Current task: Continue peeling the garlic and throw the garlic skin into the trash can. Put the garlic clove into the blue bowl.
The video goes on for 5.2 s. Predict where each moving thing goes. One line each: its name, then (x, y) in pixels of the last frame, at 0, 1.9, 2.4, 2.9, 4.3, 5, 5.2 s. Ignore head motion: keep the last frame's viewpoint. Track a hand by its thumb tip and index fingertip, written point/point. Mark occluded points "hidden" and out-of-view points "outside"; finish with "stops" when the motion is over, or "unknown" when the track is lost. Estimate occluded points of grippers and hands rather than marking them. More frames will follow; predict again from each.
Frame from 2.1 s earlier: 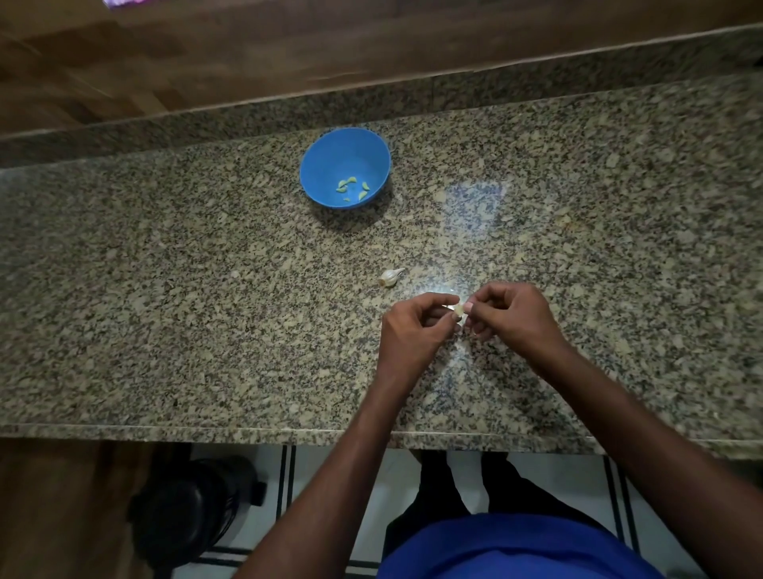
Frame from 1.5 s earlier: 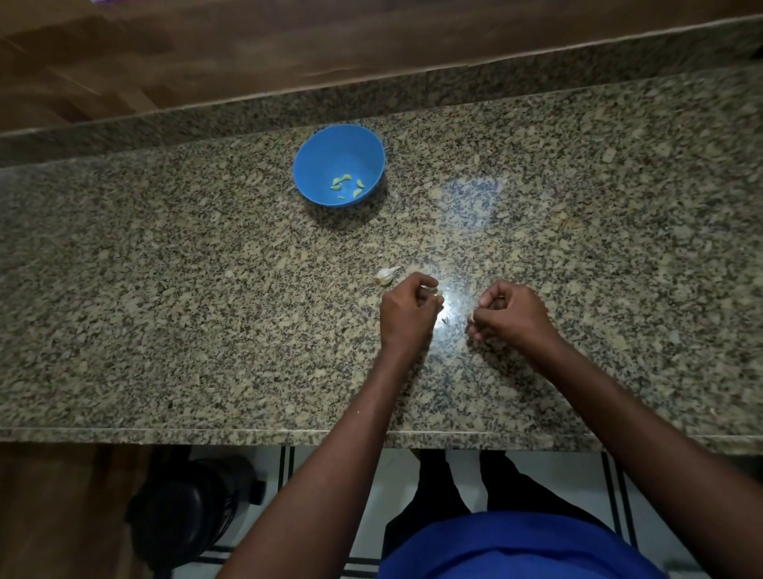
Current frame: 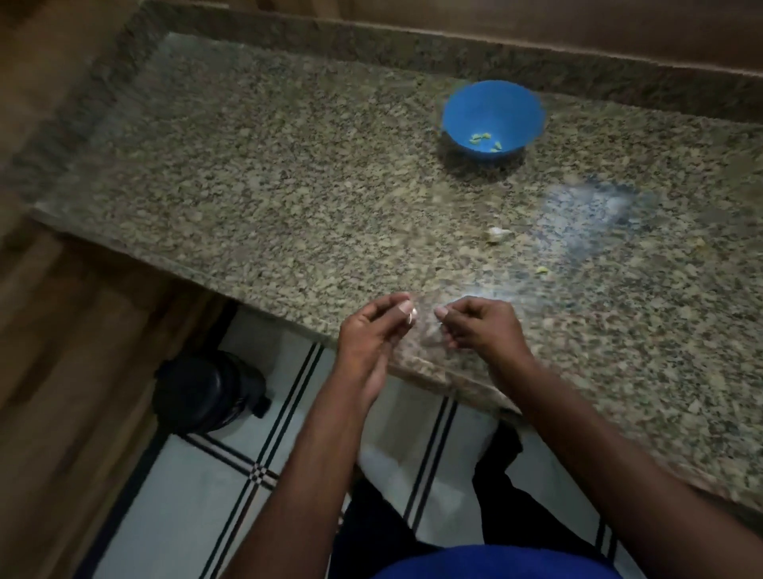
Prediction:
papery garlic skin scraps: (412, 315) (201, 382) hidden hidden hidden hidden hidden
left hand: (410, 310)/(408, 302) (193, 390)/(197, 388) (140, 370)/(143, 364) (50, 296)/(60, 282) (492, 271)/(476, 238) stops

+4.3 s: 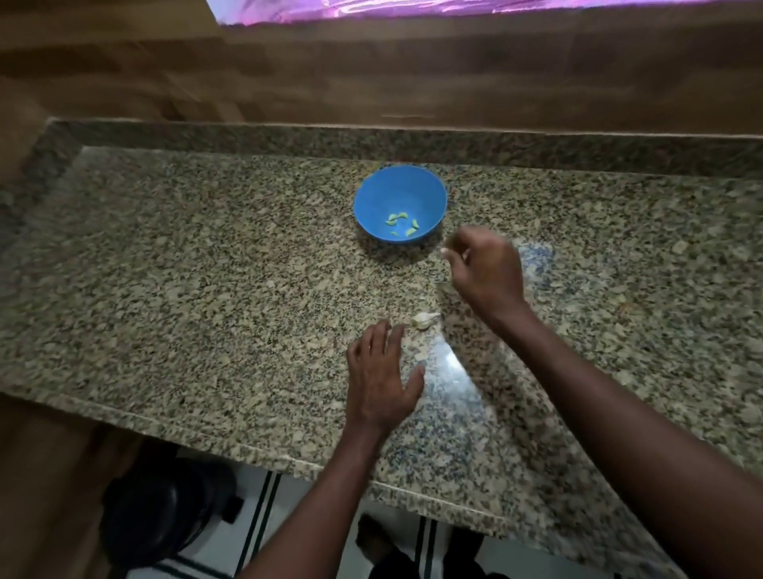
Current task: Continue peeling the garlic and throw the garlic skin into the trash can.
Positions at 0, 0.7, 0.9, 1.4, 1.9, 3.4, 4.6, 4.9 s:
white garlic bulb: (424, 320) (424, 322) (421, 328) (439, 334) (446, 339) (428, 327) stops
left hand: (421, 363)/(400, 328) (422, 364)/(401, 327) (422, 364)/(402, 328) (435, 350)/(434, 333) (442, 352)/(439, 337) (435, 383)/(425, 351) (442, 392)/(427, 353) (443, 392)/(429, 353)
right hand: (448, 254)/(452, 253) (441, 327)/(436, 315) (433, 330)/(434, 326) (460, 324)/(456, 321) (454, 348)/(453, 340) (492, 381)/(495, 378) (487, 377)/(493, 376) (489, 369)/(486, 368)

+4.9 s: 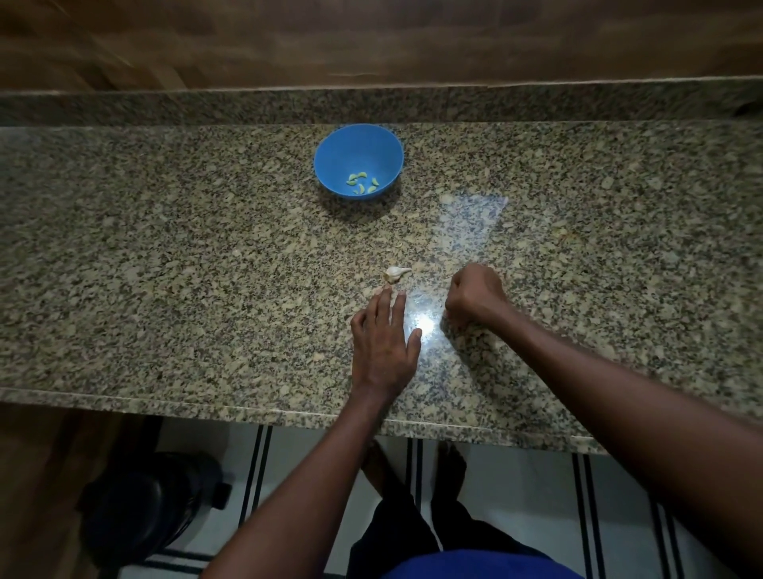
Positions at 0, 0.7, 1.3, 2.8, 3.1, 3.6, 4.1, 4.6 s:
small garlic clove: hidden (454, 312) (460, 305) hidden hidden (469, 309) (480, 300) (483, 297)
left hand: (416, 329)/(400, 296) (451, 314)/(448, 312) (453, 311)/(454, 304) (447, 320)/(445, 315) (443, 320)/(446, 316) (467, 314)/(465, 302) (476, 301)/(474, 295) (478, 299)/(479, 293)
right hand: (454, 303)/(452, 302) (458, 310)/(463, 328) (467, 305)/(462, 321) (472, 315)/(474, 333) (471, 317)/(476, 329) (474, 312)/(478, 317) (481, 304)/(485, 306) (486, 301)/(487, 303)

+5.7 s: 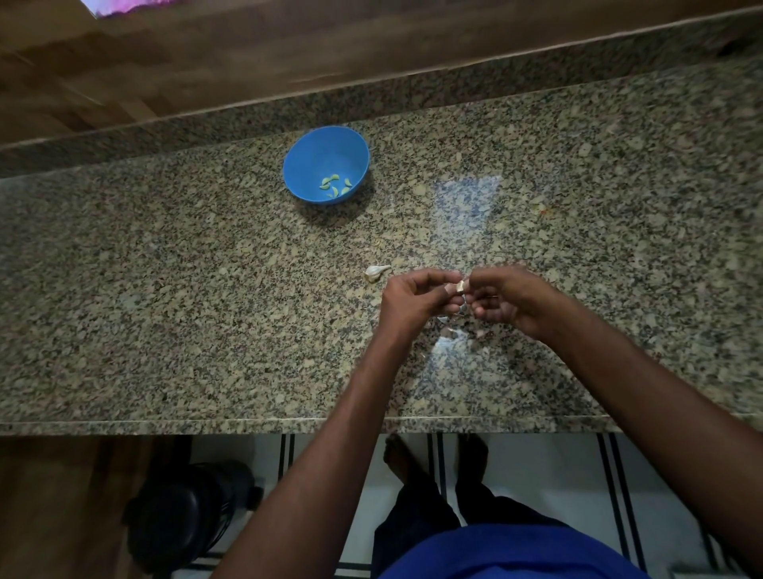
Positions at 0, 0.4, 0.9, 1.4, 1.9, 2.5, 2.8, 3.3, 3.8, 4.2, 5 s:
small garlic clove: (461, 286) (461, 290) (458, 290) (452, 291) (457, 292) (455, 294) (454, 299) (448, 285) hidden hidden (438, 252)
left hand: (448, 290)/(451, 284) (449, 295)/(453, 288) (451, 295)/(453, 290) (440, 296)/(449, 287) (449, 295)/(445, 292) (447, 298)/(441, 296) (446, 298)/(444, 295) (441, 285)/(442, 287) (437, 274)/(435, 271) (427, 251)/(430, 247) (450, 313)/(448, 287)
right hand: (466, 288)/(463, 291) (469, 292)/(467, 295) (463, 294)/(460, 295) (464, 292)/(461, 294) (466, 294)/(462, 292) (462, 300)/(459, 301) (458, 304)/(452, 305) (456, 289)/(451, 294) (461, 280)/(459, 289) (450, 294)/(458, 295) (467, 304)/(460, 305)

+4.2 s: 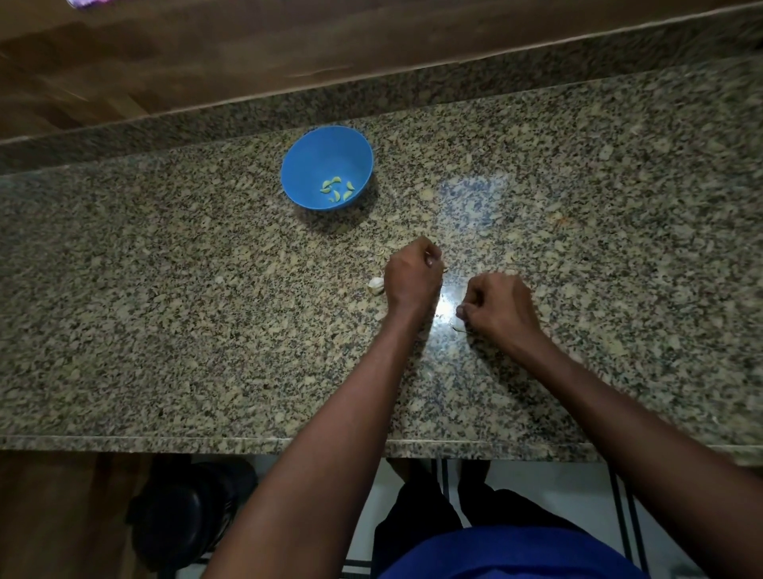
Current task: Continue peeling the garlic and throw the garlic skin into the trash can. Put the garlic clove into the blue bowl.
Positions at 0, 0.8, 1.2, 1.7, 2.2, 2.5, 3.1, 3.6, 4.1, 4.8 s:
papery garlic skin scraps: (457, 321) (461, 323) (460, 330) (460, 340) (430, 354) (260, 415) outside outside (161, 531) hidden
left hand: (435, 262)/(437, 259) (459, 330)/(456, 302) (433, 329)/(441, 338) (426, 344)/(429, 344) (379, 371)/(381, 369) (264, 416)/(261, 409) outside outside (171, 534)/(172, 528) (81, 547)/(83, 541)
right hand: (459, 309)/(468, 312) (476, 321)/(470, 322) (481, 328)/(482, 334) (464, 339)/(455, 329) (432, 348)/(433, 351) (293, 407)/(299, 406) outside outside (177, 515)/(170, 518) (113, 522)/(104, 526)

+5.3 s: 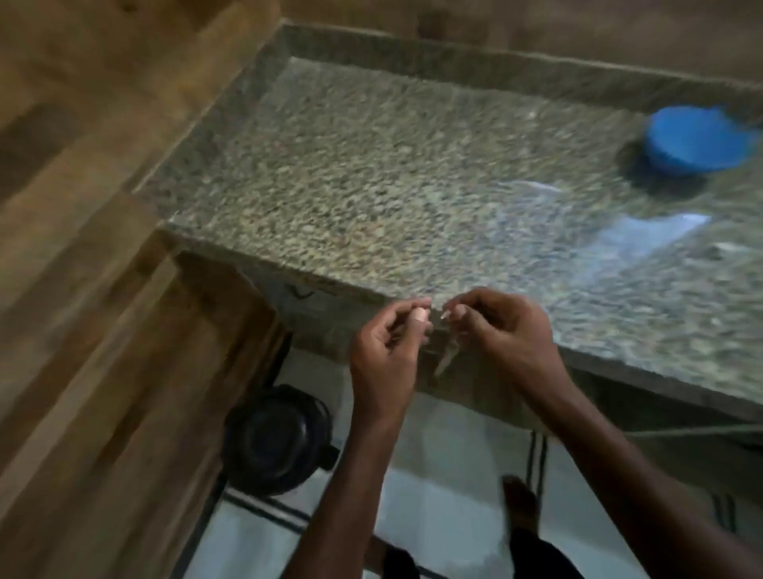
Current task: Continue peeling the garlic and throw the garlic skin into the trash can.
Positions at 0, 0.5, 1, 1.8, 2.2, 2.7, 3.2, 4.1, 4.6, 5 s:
left hand: (421, 311)/(432, 306) outside (744, 291)/(734, 270) (749, 294)/(734, 272) (748, 293)/(733, 271) (748, 292)/(732, 268) (744, 292)/(727, 272) (711, 227)/(707, 230) outside outside
right hand: (459, 309)/(447, 314) outside outside (706, 128)/(693, 127) (734, 137)/(727, 144) (754, 127)/(741, 135) (725, 226)/(724, 228) outside outside outside

